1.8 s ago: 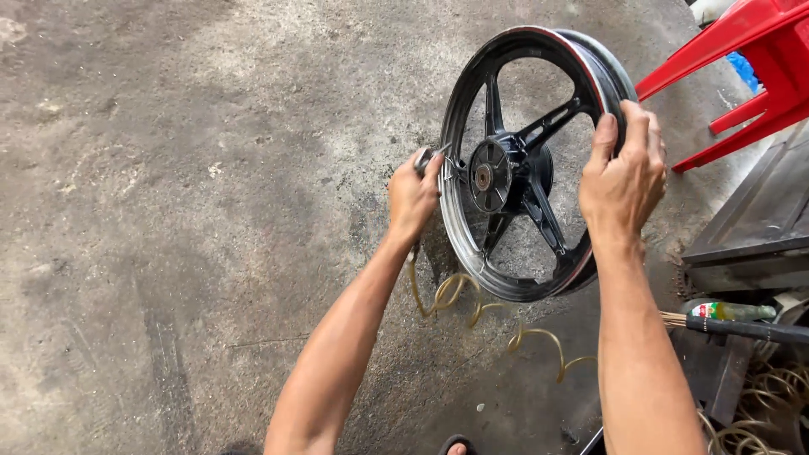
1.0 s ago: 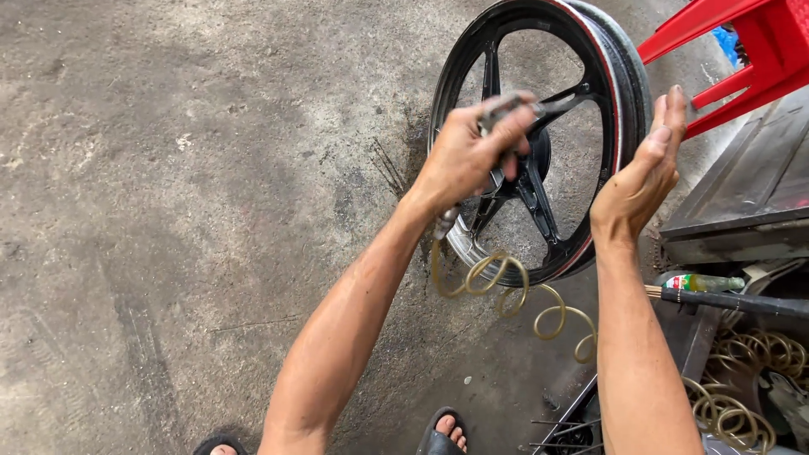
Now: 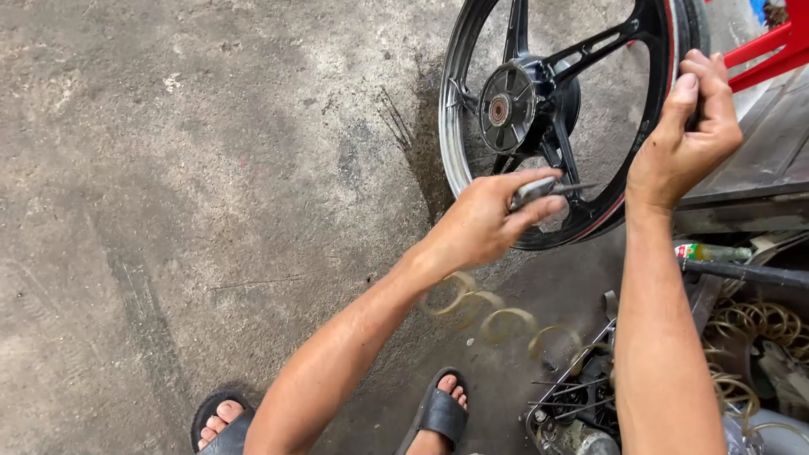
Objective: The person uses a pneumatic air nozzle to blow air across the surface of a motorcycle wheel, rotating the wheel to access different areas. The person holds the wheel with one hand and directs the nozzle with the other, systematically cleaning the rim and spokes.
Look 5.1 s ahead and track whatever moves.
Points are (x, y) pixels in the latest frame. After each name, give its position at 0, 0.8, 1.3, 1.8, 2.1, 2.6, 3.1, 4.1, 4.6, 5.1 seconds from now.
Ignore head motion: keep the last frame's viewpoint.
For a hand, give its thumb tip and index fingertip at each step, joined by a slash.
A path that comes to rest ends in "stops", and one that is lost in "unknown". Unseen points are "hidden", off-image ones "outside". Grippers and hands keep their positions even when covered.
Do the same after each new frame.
black motorcycle wheel rim: (569, 95) (572, 102) (583, 107) (594, 115) (586, 113) (575, 101) (564, 114) (574, 105) (591, 114) (621, 125)
metal air nozzle gun with coiled hose: (536, 191) (461, 231) (482, 195) (483, 189) (474, 175) (473, 181) (453, 201) (503, 201) (513, 169) (537, 112)
left hand: (559, 207)/(564, 174) (477, 241)/(469, 222) (496, 202)/(487, 175) (500, 194)/(491, 175) (495, 181)/(478, 169) (487, 188)/(477, 176) (468, 205)/(459, 194) (520, 211)/(522, 192) (526, 179)/(516, 145) (551, 134)/(541, 107)
right hand: (693, 82)/(679, 67) (692, 82)/(674, 70) (697, 88)/(676, 76) (706, 86)/(679, 82) (698, 92)/(675, 83) (687, 127)/(671, 117) (689, 154)/(665, 166) (686, 128)/(674, 110) (698, 114)/(680, 101) (694, 105)/(678, 94)

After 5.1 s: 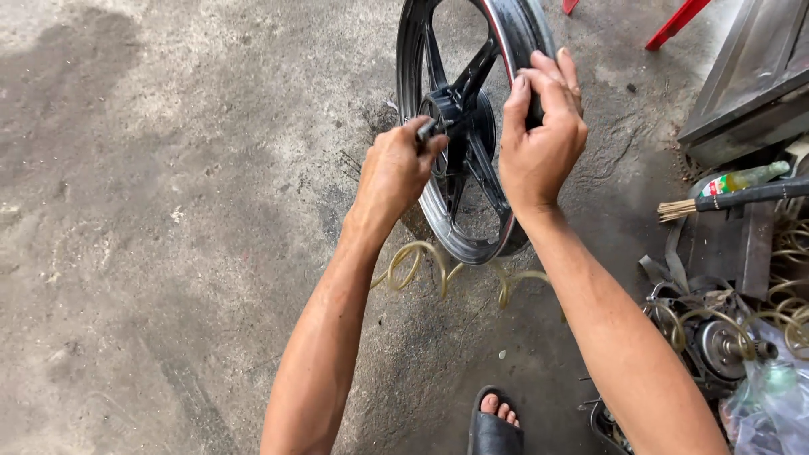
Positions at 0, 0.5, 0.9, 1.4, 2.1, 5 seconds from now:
metal air nozzle gun with coiled hose: (429, 130) (421, 115) (417, 138) (447, 208) (435, 217) (410, 198)
left hand: (444, 144)/(435, 124) (445, 124)/(440, 115) (437, 145)/(435, 133) (469, 217)/(458, 190) (447, 222)/(436, 194) (424, 197)/(418, 190)
right hand: (522, 82)/(514, 76) (525, 108)/(523, 100) (536, 108)/(528, 100) (531, 99)/(521, 91) (530, 90)/(525, 104) unknown

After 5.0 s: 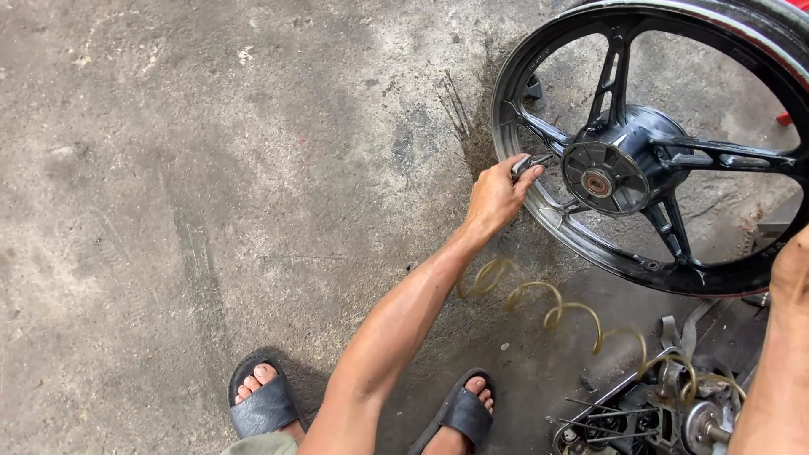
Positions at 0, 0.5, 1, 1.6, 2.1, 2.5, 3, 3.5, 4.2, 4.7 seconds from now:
black motorcycle wheel rim: hidden hidden (673, 145) (685, 144) (691, 140) (693, 142) (699, 140) (710, 139) (716, 138) (705, 134)
metal air nozzle gun with coiled hose: (521, 166) (490, 138) (507, 135) (546, 145) (593, 137) (568, 97) (545, 77) (566, 85) (715, 204) (662, 179)
left hand: (542, 172)/(531, 160) (512, 141)/(508, 139) (525, 140)/(512, 128) (573, 155)/(561, 130) (607, 151)/(599, 119) (588, 110)/(574, 69) (570, 87)/(551, 46) (590, 98)/(582, 54) (733, 208)/(746, 175) (684, 206)/(681, 161)

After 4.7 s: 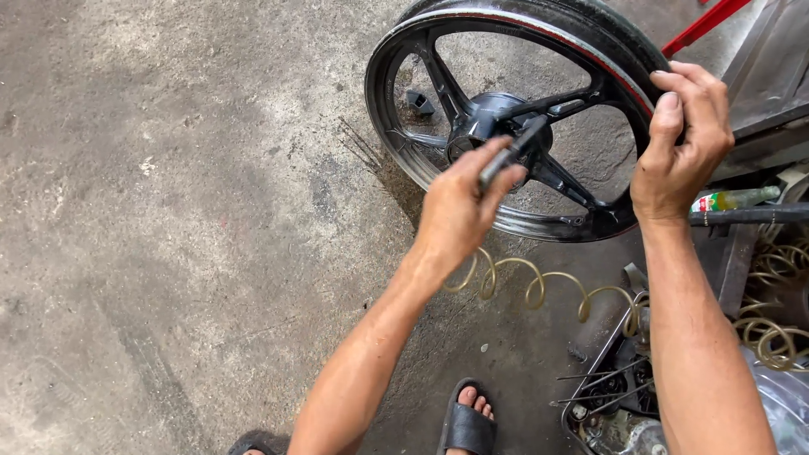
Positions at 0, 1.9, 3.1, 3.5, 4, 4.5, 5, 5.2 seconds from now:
metal air nozzle gun with coiled hose: (499, 162) (393, 190) (440, 215) (432, 225) (390, 150) (405, 205) (405, 148) (403, 109)
left hand: (522, 180)/(510, 142) (402, 181)/(411, 183) (454, 209)/(456, 205) (449, 227)/(444, 217) (402, 153)/(389, 135) (422, 210)/(415, 203) (414, 147)/(402, 138) (412, 107)/(406, 106)

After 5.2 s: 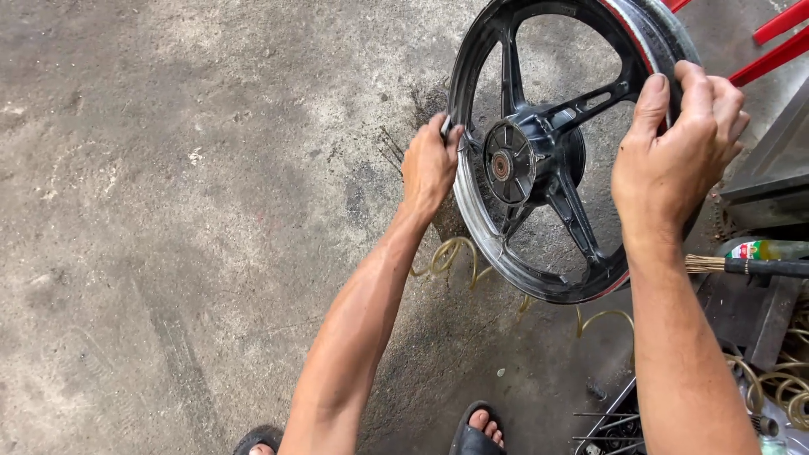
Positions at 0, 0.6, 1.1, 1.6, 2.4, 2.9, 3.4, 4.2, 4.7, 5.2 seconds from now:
black motorcycle wheel rim: (579, 145) (586, 153) (585, 157) (587, 156) (580, 166) (575, 165) (571, 163) (568, 149) (570, 146) (572, 142)
metal air nozzle gun with coiled hose: (446, 128) (458, 91) (439, 139) (525, 186) (491, 261) (482, 258) (464, 273) (431, 106) (430, 120) (433, 140)
left hand: (456, 127)/(449, 125) (473, 95)/(456, 66) (457, 143)/(446, 121) (548, 207)/(537, 177) (507, 267)/(502, 235) (498, 269)/(492, 250) (482, 282)/(473, 267) (445, 107)/(439, 88) (445, 120)/(431, 103) (448, 142)/(433, 127)
right hand: (656, 81)/(677, 68) (656, 80)/(681, 69) (657, 80)/(679, 68) (661, 79)/(680, 69) (644, 101)/(654, 107) unknown

